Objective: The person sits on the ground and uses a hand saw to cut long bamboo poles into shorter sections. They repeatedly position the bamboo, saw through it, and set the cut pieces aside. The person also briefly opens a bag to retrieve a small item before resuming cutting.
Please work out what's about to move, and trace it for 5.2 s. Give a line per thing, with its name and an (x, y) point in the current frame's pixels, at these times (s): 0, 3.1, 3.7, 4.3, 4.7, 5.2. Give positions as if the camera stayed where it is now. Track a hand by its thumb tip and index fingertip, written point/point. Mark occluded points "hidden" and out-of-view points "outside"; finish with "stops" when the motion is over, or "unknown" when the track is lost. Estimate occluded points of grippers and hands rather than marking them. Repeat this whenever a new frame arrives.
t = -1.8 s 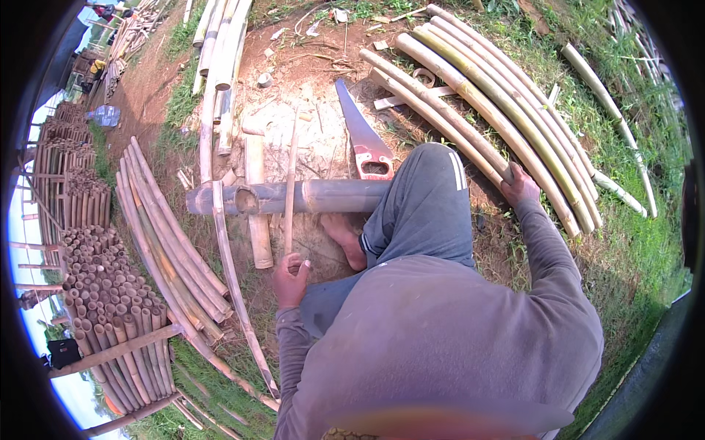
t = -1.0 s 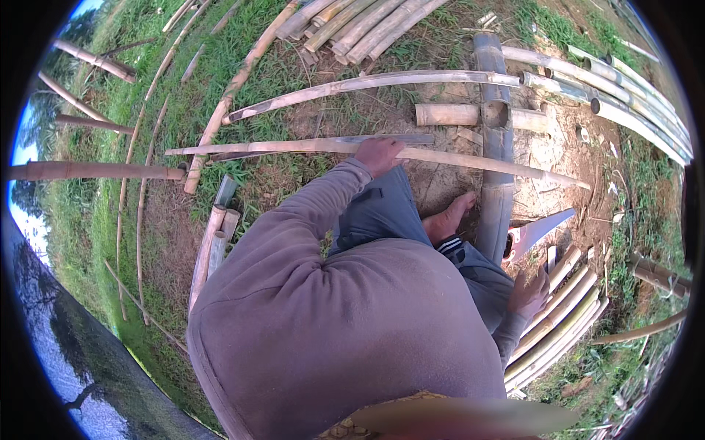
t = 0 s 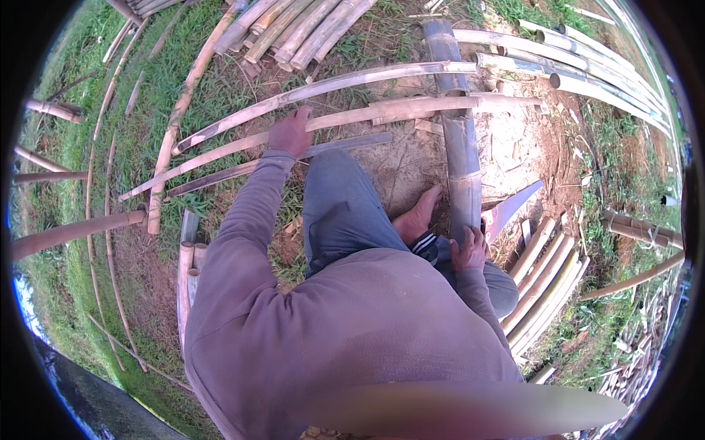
long tan bamboo strip: (308, 124) (302, 111) stops
short flat bamboo slat: (527, 233) (527, 233) (524, 245) (541, 271) (563, 302) (535, 280)

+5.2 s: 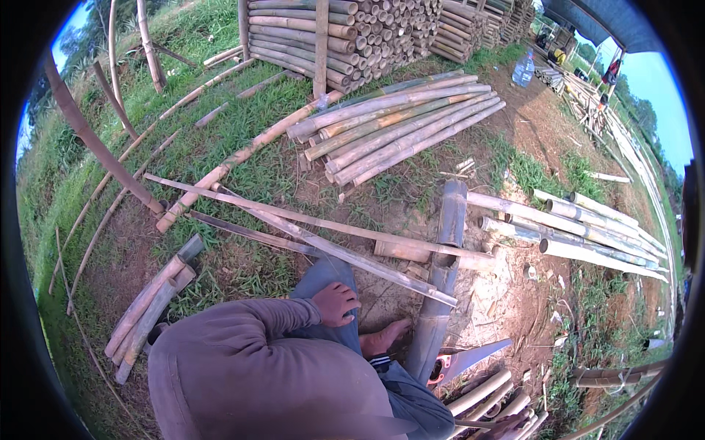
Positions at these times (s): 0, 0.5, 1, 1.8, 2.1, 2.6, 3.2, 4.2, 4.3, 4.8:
thick cut bamboo pole: (474, 396) (474, 396) (474, 396) (474, 396) (474, 396) (400, 434) outside hidden hidden hidden
slender cut bamboo pole: (465, 438) (465, 438) (465, 438) (465, 438) outside outside outside hidden hidden hidden
left hand: (350, 319)/(358, 305) (305, 283)/(297, 283) (303, 266)/(313, 274) (312, 302)/(319, 315) (346, 239)/(357, 253) (400, 226)/(400, 225) (347, 209)/(346, 207) (381, 207)/(390, 206) (397, 207)/(410, 206) (488, 169)/(493, 166)
right hand: (532, 417)/(526, 420) (536, 400)/(553, 409) (412, 377)/(426, 364) (417, 427)/(437, 430) outside (343, 436)/outside outside (511, 315)/(521, 306) (510, 290)/(518, 280) (532, 240)/(538, 232)

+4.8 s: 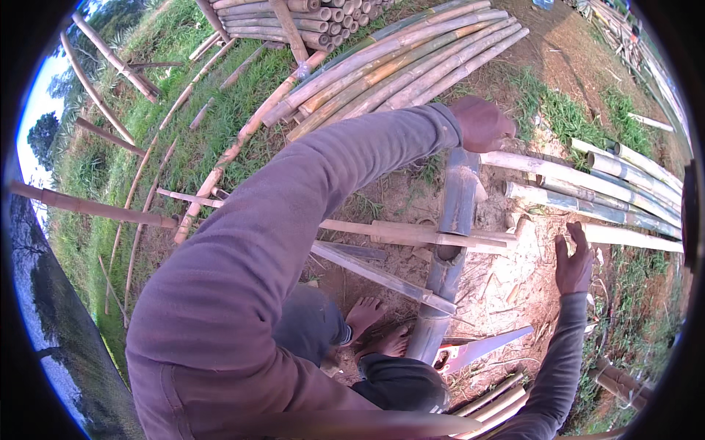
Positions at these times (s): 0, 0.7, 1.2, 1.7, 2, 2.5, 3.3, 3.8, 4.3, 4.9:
left hand: (496, 145)/(504, 138) (223, 356)/(224, 347) (153, 247)/(163, 249) (144, 179)/(152, 185) (161, 169)/(169, 168) outside outside outside stops
right hand: (554, 245)/(564, 232) (451, 397)/(463, 388) (436, 253)/(450, 240) (330, 106)/(368, 113) outside unknown

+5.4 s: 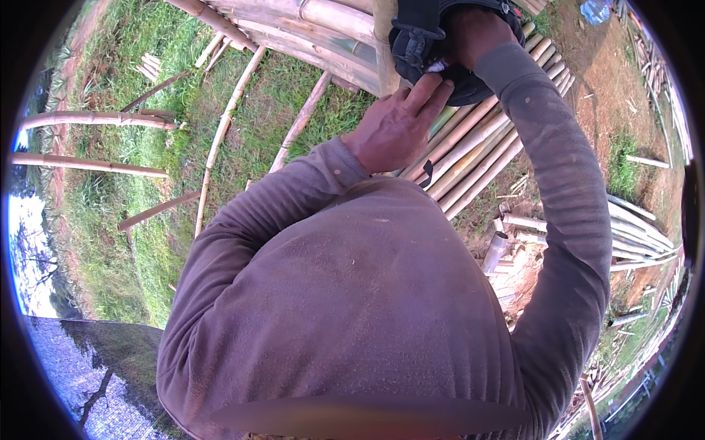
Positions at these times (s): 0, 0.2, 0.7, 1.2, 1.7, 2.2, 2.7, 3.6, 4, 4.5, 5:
black shoulder bag: (454, 53) (448, 51) (448, 60) (435, 57) (460, 24) (462, 92) stops
red cigarette pack: hidden hidden hidden (429, 38) (486, 10) outside (525, 23) (517, 11) (517, 9) (506, 11) (484, 7)
green lighter: hidden hidden hidden hidden (581, 39) hidden hidden hidden hidden (615, 44) hidden
left hand: (422, 133)/(446, 85) (423, 131)/(448, 84) (429, 138)/(455, 93) (437, 136)/(451, 79) (510, 63)/outside unknown
right hand: (452, 42)/(456, 35) (433, 38)/(438, 33) (433, 61)/(435, 60) (456, 38)/(450, 27) outside unknown

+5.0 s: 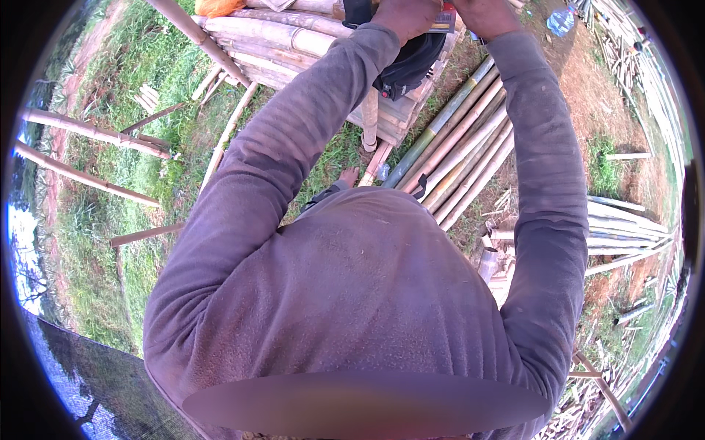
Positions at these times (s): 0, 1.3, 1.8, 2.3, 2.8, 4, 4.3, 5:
black shoulder bag: (410, 64) (410, 64) (410, 64) (410, 64) (396, 50) (410, 52) (412, 49) (418, 42)
red cigarette pack: (443, 18) (435, 4) (440, 9) (447, 13) (423, 12) hidden hidden hidden
green lighter: hidden (497, 39) (491, 48) (497, 55) hidden (470, 38) (479, 43) (498, 55)
white cigarette: hidden (487, 19) (481, 28) (475, 36) (459, 50) (457, 29) (473, 32) (480, 63)
left hand: (440, 2)/outside (466, 3)/outside (457, 14)/outside (457, 18)/outside (455, 80)/(443, 33) outside outside (355, 142)/(360, 123)
right hand: outside outside/(468, 1) outside (459, 7)/(461, 16) (438, 17)/(432, 3) outside (434, 2)/outside (483, 54)/(486, 55)

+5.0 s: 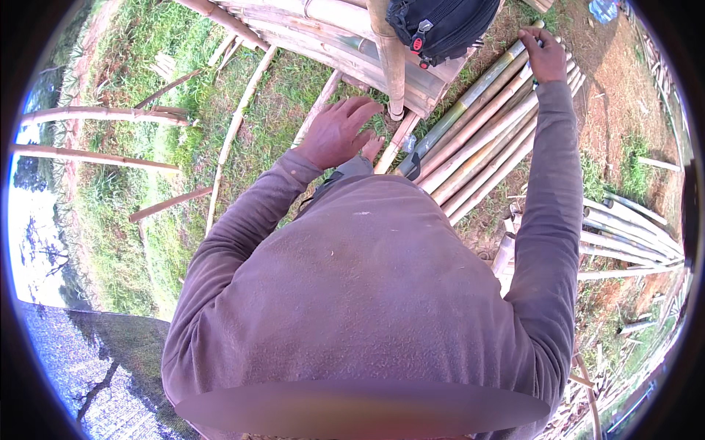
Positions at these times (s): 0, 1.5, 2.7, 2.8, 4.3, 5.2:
white cigarette: (518, 48) hidden hidden hidden hidden (476, 289)
left hand: (371, 133)/(377, 112) (377, 117)/(383, 101) (401, 330)/(418, 324) (401, 327)/(419, 320) (321, 161)/(314, 156) (472, 292)/(474, 282)
right hand: (522, 39)/(524, 39) (364, 274)/(362, 272) (419, 330)/(416, 326) (424, 327)/(421, 323) (426, 257)/(432, 253) (364, 321)/(361, 314)

